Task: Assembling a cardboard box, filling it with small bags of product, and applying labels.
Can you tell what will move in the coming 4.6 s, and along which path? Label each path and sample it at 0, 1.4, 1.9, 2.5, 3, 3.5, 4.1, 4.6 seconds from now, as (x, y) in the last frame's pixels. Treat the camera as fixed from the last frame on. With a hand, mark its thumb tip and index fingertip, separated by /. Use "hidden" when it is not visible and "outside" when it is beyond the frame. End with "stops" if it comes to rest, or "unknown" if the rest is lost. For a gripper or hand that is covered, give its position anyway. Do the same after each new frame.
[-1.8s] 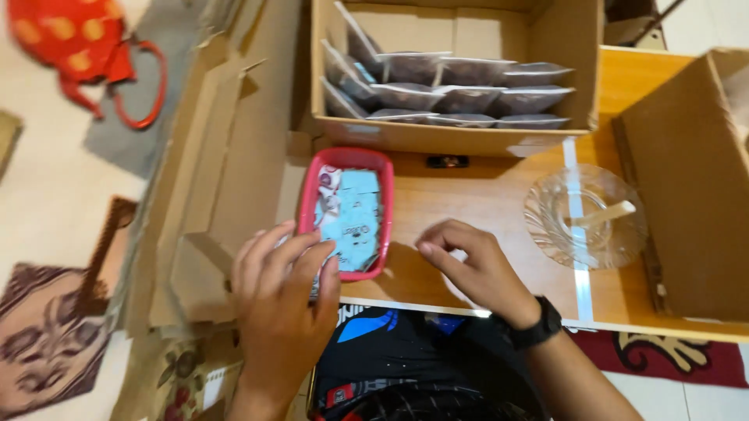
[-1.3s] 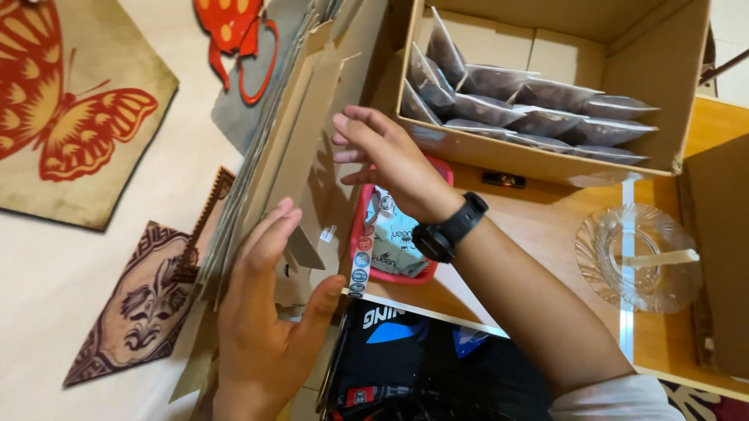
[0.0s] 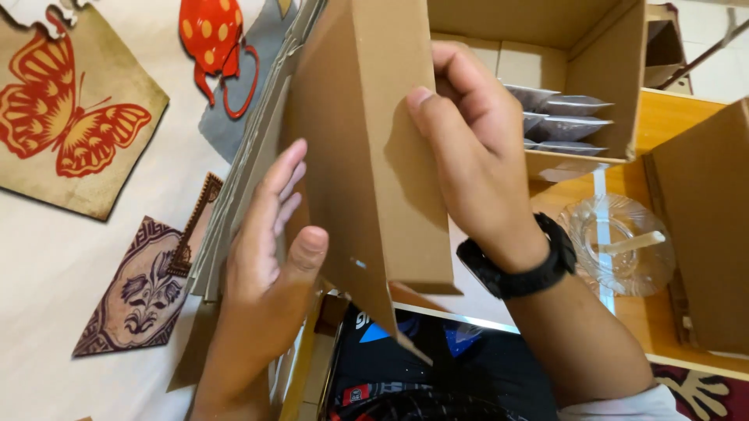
brown folding cardboard box: (369, 164) (534, 296) (505, 284) (507, 266) (503, 261) (500, 259) (498, 258) (502, 250)
left hand: (314, 231)/(299, 147) (452, 287)/(453, 259) (458, 288)/(439, 235) (476, 299)/(450, 246) (418, 339)/(429, 328) (420, 345)/(443, 330) (424, 371)/(448, 336) (427, 344)/(447, 324)
right hand: (422, 93)/(397, 67) (587, 262)/(589, 228) (570, 274)/(581, 244) (574, 312)/(584, 284) (594, 358)/(580, 322) (569, 373)/(550, 358) (538, 350)/(541, 335) (545, 349)/(540, 339)

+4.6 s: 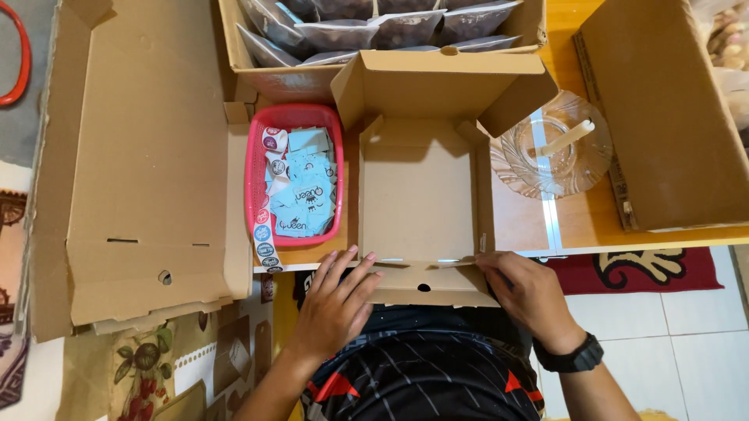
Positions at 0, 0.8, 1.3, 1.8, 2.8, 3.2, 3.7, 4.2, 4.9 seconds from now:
brown folding cardboard box: (424, 181) (422, 171) (422, 166) stops
left hand: (368, 298)/(381, 274) (373, 274)/(374, 255) (376, 262)/(382, 240) (378, 255)/(383, 233) (377, 254)/(381, 238) (385, 256)/(382, 238) (393, 252)/(407, 239) (399, 250)/(405, 243) (411, 254)/(403, 248)
right hand: (486, 272)/(480, 264) (484, 281)/(485, 242) (483, 265)/(484, 231) (478, 259)/(478, 231) (476, 255)/(473, 233) (466, 251)/(458, 233) (458, 248)/(451, 233) (437, 250)/(445, 243) (428, 251)/(443, 245)

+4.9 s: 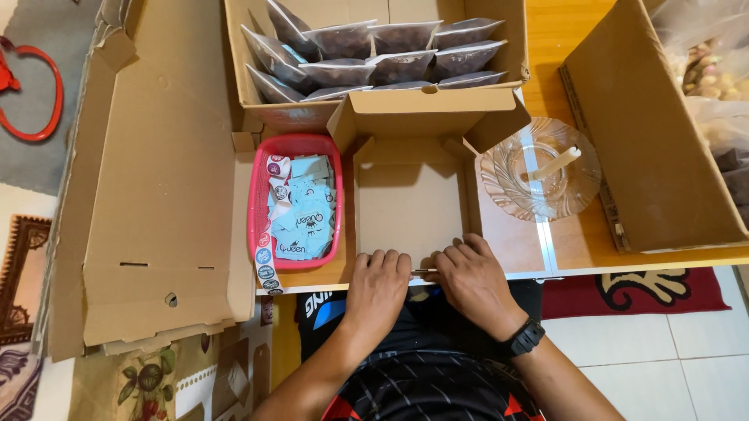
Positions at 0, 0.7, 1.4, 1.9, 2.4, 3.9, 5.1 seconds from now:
left hand: (409, 275)/(401, 269) (412, 286)/(402, 280) (387, 289)/(347, 248) (388, 290)/(350, 248) (367, 175)/(368, 160) (386, 314)/(388, 285) (366, 284)/(399, 261)
right hand: (425, 272)/(440, 266) (424, 282)/(440, 274) (452, 277)/(497, 219) (463, 266)/(493, 215) (472, 180)/(476, 145) (453, 305)/(456, 277) (447, 299)/(443, 258)

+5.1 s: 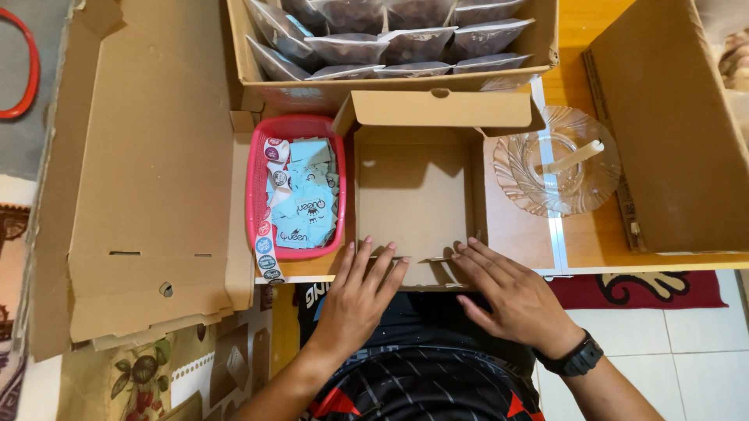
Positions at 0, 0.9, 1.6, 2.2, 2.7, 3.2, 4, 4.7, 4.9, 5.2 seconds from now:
left hand: (370, 280)/(405, 257) (385, 283)/(400, 251) (388, 264)/(400, 244) (368, 263)/(401, 242) (381, 260)/(399, 232) (408, 282)/(401, 249) (391, 270)/(396, 264) (411, 274)/(399, 269) stops
right hand: (455, 298)/(452, 256) (480, 279)/(470, 256) (457, 258)/(453, 233) (466, 266)/(500, 223) (458, 267)/(468, 225) (468, 288)/(471, 250) (460, 270)/(441, 259) (437, 266)/(443, 266) (437, 269)/(443, 263) (429, 276)/(432, 266)

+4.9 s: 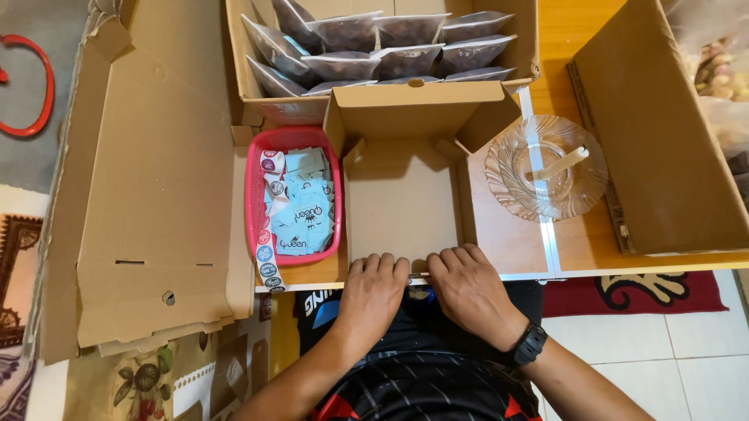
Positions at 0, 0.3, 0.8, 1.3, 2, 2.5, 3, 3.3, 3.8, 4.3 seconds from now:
left hand: (406, 280)/(395, 274) (409, 283)/(399, 279) (392, 281)/(399, 287) (390, 285)/(397, 293) (404, 265)/(403, 280) (383, 284)/(396, 284) (399, 279)/(397, 286) (410, 281)/(404, 285) (401, 280)/(400, 282) (410, 281)/(407, 276)
right hand: (432, 275)/(438, 270) (425, 283)/(428, 272) (446, 280)/(433, 275) (443, 283)/(440, 293) (449, 265)/(450, 269) (430, 282)/(450, 282) (434, 275)/(443, 276) (436, 274)/(443, 275) (425, 279)/(443, 274) (426, 284)/(439, 273)

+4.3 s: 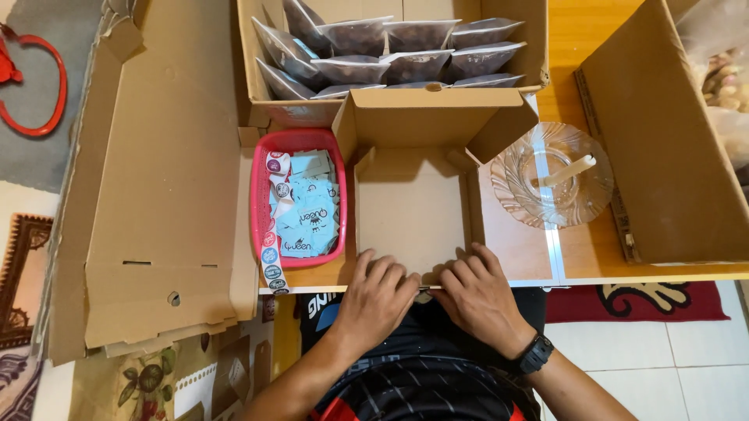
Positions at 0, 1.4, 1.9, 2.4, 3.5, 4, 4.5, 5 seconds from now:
left hand: (415, 284)/(412, 279) (347, 273)/(347, 279) (393, 287)/(404, 282) (410, 282)/(402, 280) (388, 293)/(370, 268) (381, 291)/(359, 259) (413, 288)/(407, 271) (404, 274)/(399, 276)
right hand: (431, 287)/(444, 276) (503, 244)/(503, 234) (445, 283)/(447, 279) (443, 281)/(448, 272) (449, 293)/(488, 240) (451, 289)/(483, 239) (437, 283)/(440, 268) (447, 269)/(446, 271)

